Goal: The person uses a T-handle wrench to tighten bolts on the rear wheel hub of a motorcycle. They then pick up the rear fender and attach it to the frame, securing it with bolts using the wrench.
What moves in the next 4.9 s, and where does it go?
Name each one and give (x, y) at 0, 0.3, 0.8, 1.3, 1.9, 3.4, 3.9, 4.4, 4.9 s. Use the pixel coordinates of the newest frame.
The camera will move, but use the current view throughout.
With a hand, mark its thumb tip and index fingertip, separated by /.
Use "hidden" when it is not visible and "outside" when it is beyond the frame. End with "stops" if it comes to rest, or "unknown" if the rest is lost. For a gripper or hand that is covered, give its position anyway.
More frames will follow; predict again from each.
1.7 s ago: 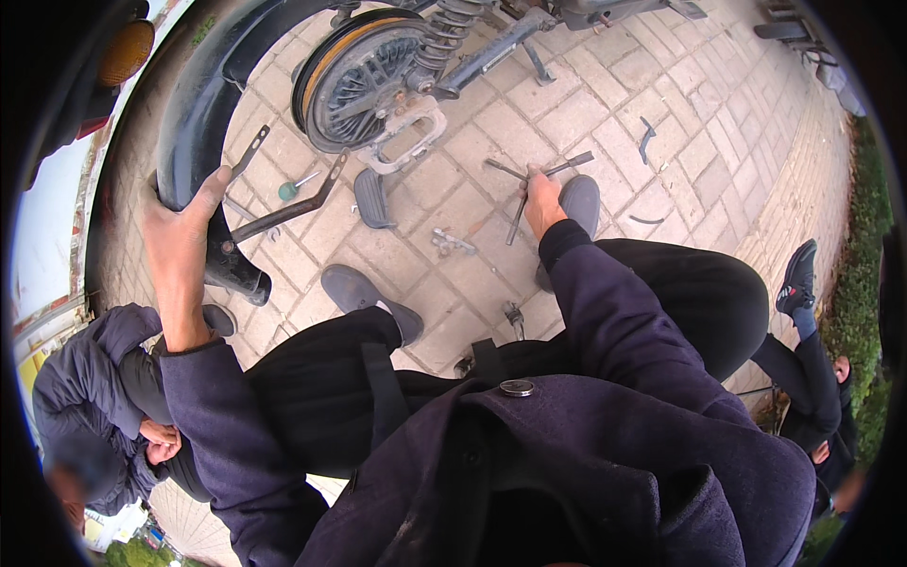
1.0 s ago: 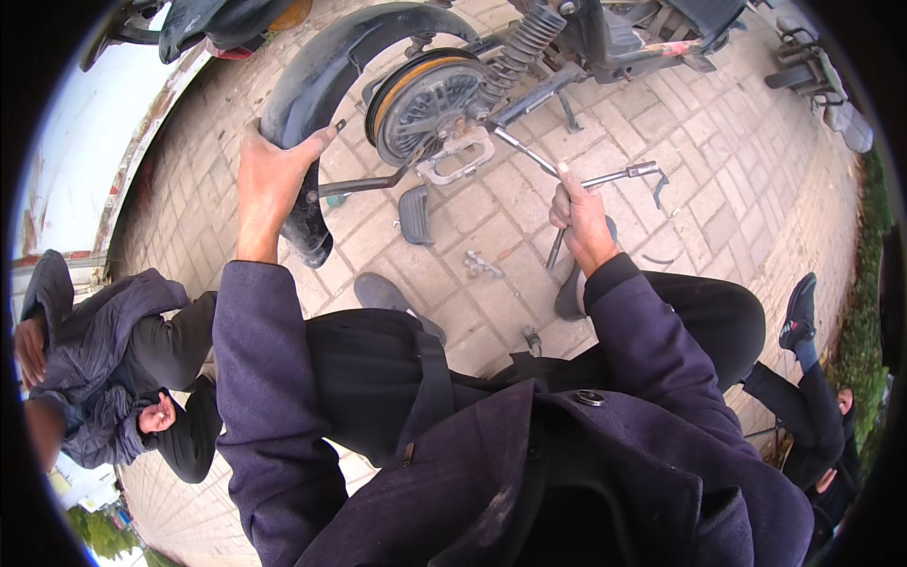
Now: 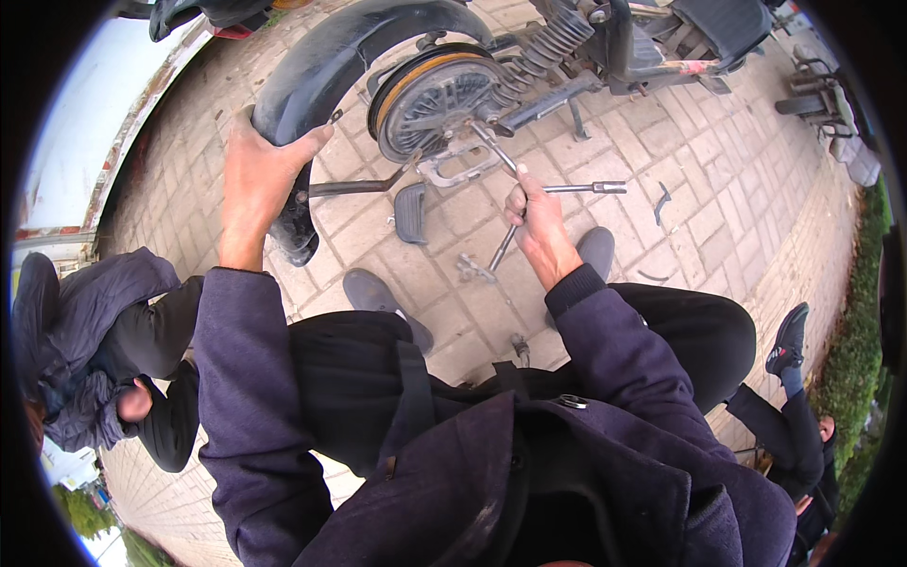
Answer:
Y-shaped metal socket wrench: (527, 190) (524, 190) (524, 193) (519, 196) (511, 197) (540, 236) (516, 193) (510, 195) (520, 218)
black rear fender with metal brackets: (319, 68) (319, 68) (324, 68) (325, 71) (342, 67) (335, 74) stops
left hand: (325, 129)/(270, 111) (323, 129)/(265, 112) (329, 130)/(279, 114) (333, 130)/(279, 114) (336, 135)/(286, 117) (335, 129)/(284, 117) (335, 136)/(281, 112) (337, 131)/(290, 115) (335, 132)/(291, 118)
right hand: (520, 166)/(506, 171) (519, 167)/(503, 171) (522, 166)/(501, 170) (521, 167)/(499, 169) (510, 163)/(500, 177) (534, 213)/(528, 231) (521, 165)/(504, 183) (517, 163)/(502, 180) (514, 200)/(531, 208)

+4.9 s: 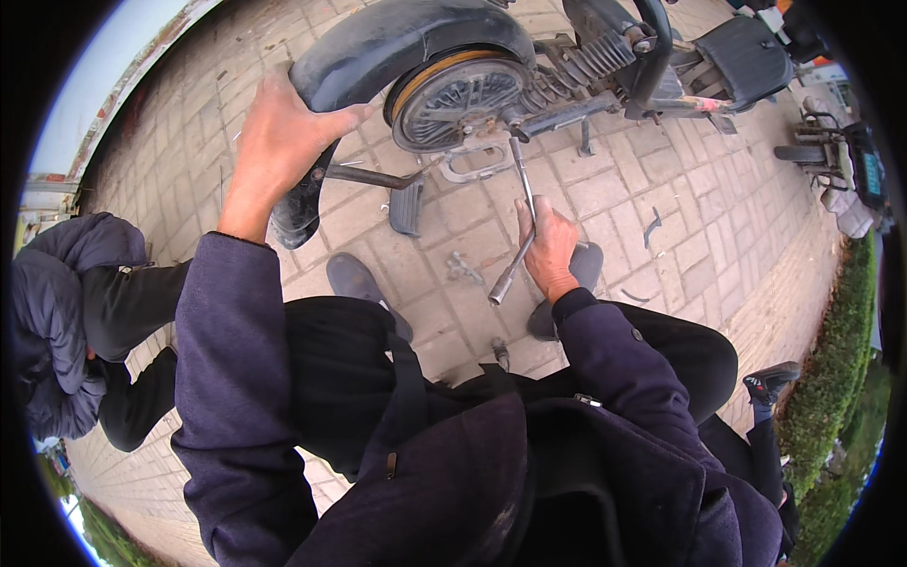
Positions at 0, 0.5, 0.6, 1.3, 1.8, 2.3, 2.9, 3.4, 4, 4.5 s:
Y-shaped metal socket wrench: (534, 227) (510, 272) (487, 270) stops
black rear fender with metal brackets: (371, 48) (367, 46) (368, 44) (386, 39) (386, 39) (384, 39) (383, 38) (387, 30) stops
left hand: (363, 107)/(313, 84) (356, 109)/(304, 88) (356, 108)/(305, 82) (363, 111)/(310, 79) (366, 110)/(311, 74) (367, 109)/(312, 76) (365, 108)/(310, 72) (366, 105)/(307, 73) (365, 106)/(303, 70) (370, 106)/(303, 65)
right hand: (519, 206)/(535, 217) (521, 259)/(526, 253) (520, 218)/(525, 215) (491, 120)/(480, 130) (488, 124)/(483, 134) (489, 121)/(484, 133) (492, 118)/(485, 129) (486, 117)/(482, 127) stops

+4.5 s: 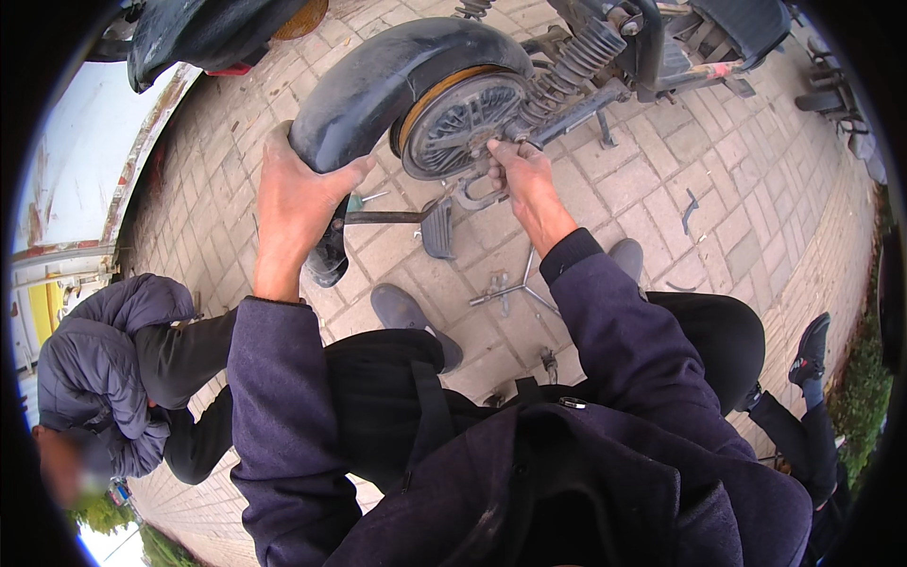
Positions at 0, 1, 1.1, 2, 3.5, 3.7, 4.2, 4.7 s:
black rear fender with metal brackets: (368, 79) (368, 71) (368, 71) (372, 73) (383, 68) (383, 69) (395, 62) (417, 43)
left hand: (365, 159)/(293, 128) (368, 150)/(296, 122) (369, 150)/(298, 121) (373, 149)/(301, 116) (381, 145)/(310, 109) (383, 145)/(312, 109) (394, 131)/(321, 96) (427, 100)/(364, 59)
right hand: (491, 139)/(492, 148) (499, 136)/(489, 151) (496, 137)/(488, 151) (493, 139)/(491, 150) (500, 139)/(487, 152) (497, 140)/(494, 148) (492, 156)/(498, 160) (490, 158)/(495, 161)

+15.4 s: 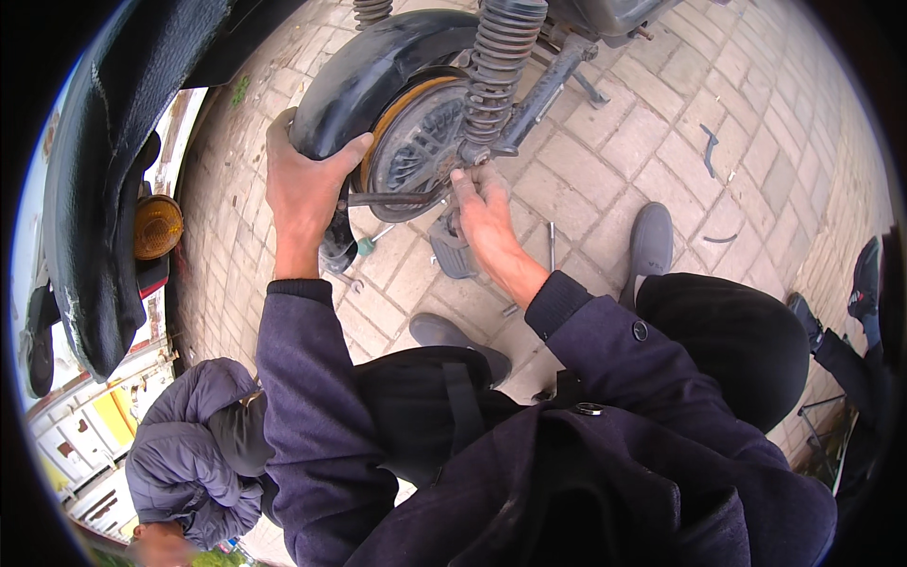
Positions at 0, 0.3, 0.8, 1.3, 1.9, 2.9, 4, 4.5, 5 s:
Y-shaped metal socket wrench: (551, 252) (551, 252) (551, 252) (551, 252) (551, 252) (552, 282) (574, 257) (608, 243) (542, 228)
black rear fender with metal brackets: (350, 81) (350, 81) (348, 80) (349, 82) (349, 80) (336, 93) (344, 116) (346, 116) (340, 111)
left hand: (367, 137)/(296, 115) (366, 136)/(297, 115) (368, 137)/(298, 115) (367, 137)/(298, 114) (369, 135)/(298, 115) (372, 131)/(299, 105) (267, 244)/(296, 253) (305, 209)/(332, 193) (291, 213)/(319, 208)
right hand: (460, 169)/(450, 186) (462, 168)/(456, 181) (462, 168)/(454, 180) (461, 170)/(453, 181) (464, 167)/(453, 183) (555, 280)/(559, 270) (568, 257)/(582, 251) (580, 225)/(571, 203) (526, 216)/(537, 219)

